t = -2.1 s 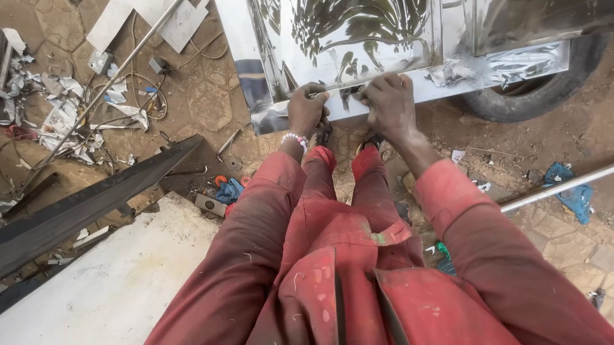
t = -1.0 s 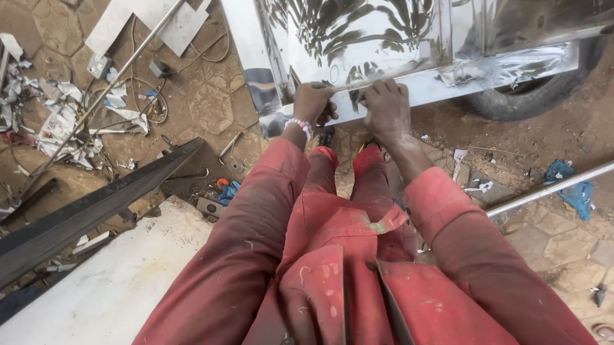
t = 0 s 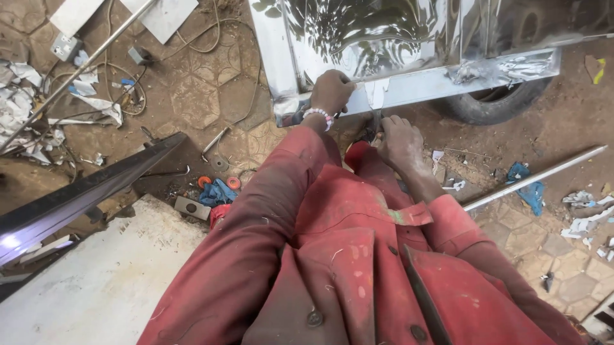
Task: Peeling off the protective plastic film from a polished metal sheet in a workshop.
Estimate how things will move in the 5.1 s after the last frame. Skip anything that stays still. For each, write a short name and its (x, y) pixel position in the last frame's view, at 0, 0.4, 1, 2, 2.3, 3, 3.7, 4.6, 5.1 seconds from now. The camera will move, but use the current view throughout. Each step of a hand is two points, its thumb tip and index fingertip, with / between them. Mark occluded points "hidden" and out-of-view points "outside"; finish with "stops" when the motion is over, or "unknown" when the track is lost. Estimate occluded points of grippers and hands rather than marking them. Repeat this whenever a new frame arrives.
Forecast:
left hand: (352, 86)/(349, 88) (346, 86)/(348, 85) (345, 109)/(343, 114) (315, 86)/(308, 81) (292, 65)/(263, 61) (293, 65)/(269, 57) (298, 65)/(285, 45) (299, 70)/(286, 45) (299, 64)/(287, 46)
right hand: (377, 137)/(383, 132) (384, 167)/(385, 166) (372, 153)/(368, 143) (396, 131)/(391, 122) (354, 94)/(354, 101) (340, 121)/(337, 130) (330, 110)/(324, 115) (318, 113)/(312, 113) (312, 116)/(309, 115)

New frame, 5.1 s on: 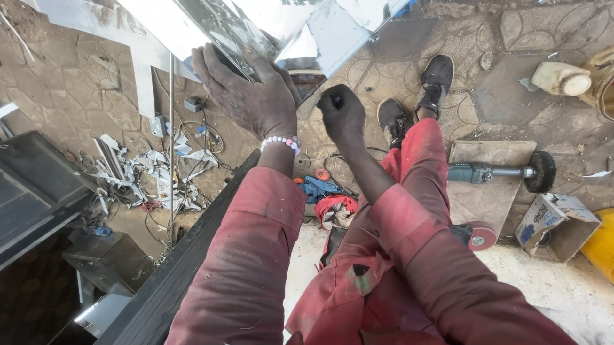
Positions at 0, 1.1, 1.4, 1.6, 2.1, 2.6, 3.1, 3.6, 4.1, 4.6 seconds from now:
white protective film patch: (331, 38) (331, 38) (331, 38) (331, 38) (331, 38) (336, 28) (337, 35) (350, 34) (357, 38) (359, 39)
left hand: (242, 54)/(208, 45) (247, 53)/(206, 43) (249, 50)/(208, 42) (251, 54)/(208, 42) (252, 59)/(207, 52) (255, 59)/(206, 51) (259, 61)/(210, 53) (256, 62)/(207, 50) (259, 66)/(210, 53) (260, 68)/(211, 57)
right hand: (326, 97)/(321, 98) (343, 59)/(346, 61) (405, 79)/(405, 62) (334, 56)/(360, 57) (319, 59)/(334, 60) (314, 61)/(332, 63) (331, 46)/(339, 44) (321, 14)/(328, 12) (320, 13)/(339, 23) (331, 13)/(340, 19)

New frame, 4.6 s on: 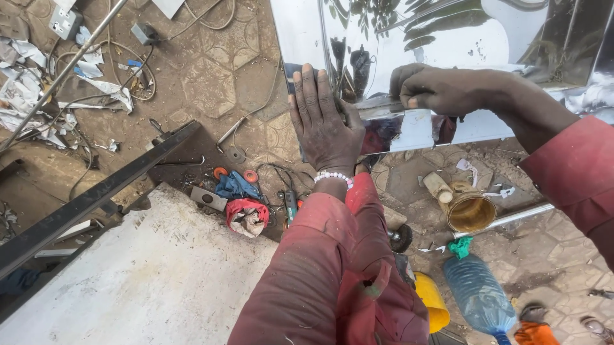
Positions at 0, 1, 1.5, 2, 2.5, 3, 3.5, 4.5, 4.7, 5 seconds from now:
right hand: (413, 102)/(416, 110) (417, 101)/(409, 102) (414, 104)/(417, 107) (415, 101)/(411, 102) (417, 105)/(398, 112) (418, 100)/(416, 111) (462, 200)/(447, 180) (412, 101)/(418, 109) (424, 100)/(421, 105) (414, 113)/(415, 112)

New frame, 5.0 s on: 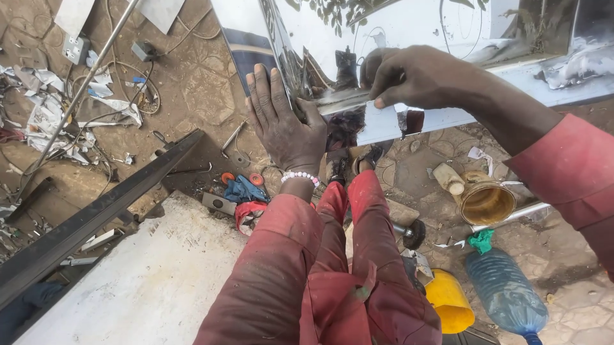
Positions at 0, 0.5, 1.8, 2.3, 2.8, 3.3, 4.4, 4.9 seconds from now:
white protective film patch: (379, 123) (380, 122) (376, 123) (376, 123) (378, 117) (376, 116) (436, 107) (436, 107)
left hand: (300, 101)/(274, 70) (300, 101)/(275, 72) (296, 101)/(268, 70) (297, 103)/(267, 70) (294, 99)/(269, 69) (296, 99)/(270, 66) (314, 93)/(302, 75) (423, 104)/(422, 98)
right hand: (374, 105)/(378, 104) (373, 94)/(379, 100) (388, 101)/(396, 109) (432, 109)/(436, 108) (391, 87)/(388, 93) (389, 88)/(385, 89) (503, 22)/(500, 38) (499, 22)/(501, 42)

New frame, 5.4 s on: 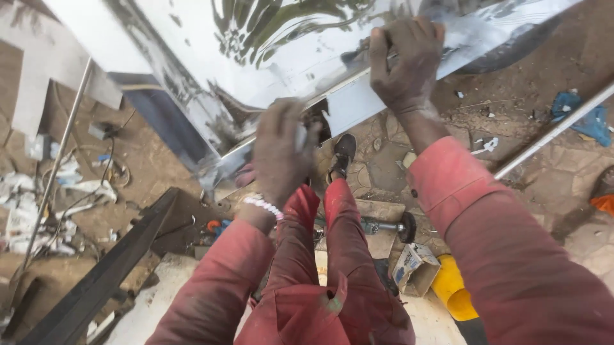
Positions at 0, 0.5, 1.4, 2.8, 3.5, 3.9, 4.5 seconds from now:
left hand: (319, 126)/(304, 102) (290, 124)/(278, 111) (291, 121)/(283, 119) stops
right hand: (377, 30)/(382, 45) (467, 83)/(469, 75) (477, 54)/(478, 54) (434, 93)/(424, 90) (421, 72)/(429, 87) (424, 79)/(426, 83) (429, 76)/(427, 83)

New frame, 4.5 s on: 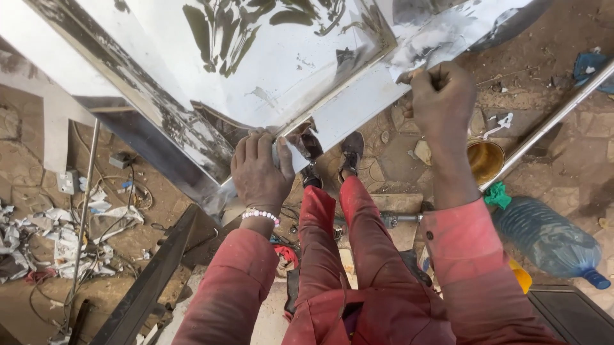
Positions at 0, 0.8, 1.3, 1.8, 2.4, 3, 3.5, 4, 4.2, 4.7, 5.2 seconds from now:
right hand: (418, 76)/(417, 85) (422, 68)/(430, 69) (424, 73)/(420, 94) (430, 82)/(418, 96) (440, 126)/(439, 99) (465, 32)/(467, 34) (477, 37)/(462, 38) (475, 34)/(466, 36) (457, 43)/(469, 38) (478, 30)/(467, 37) (476, 41)/(465, 32)

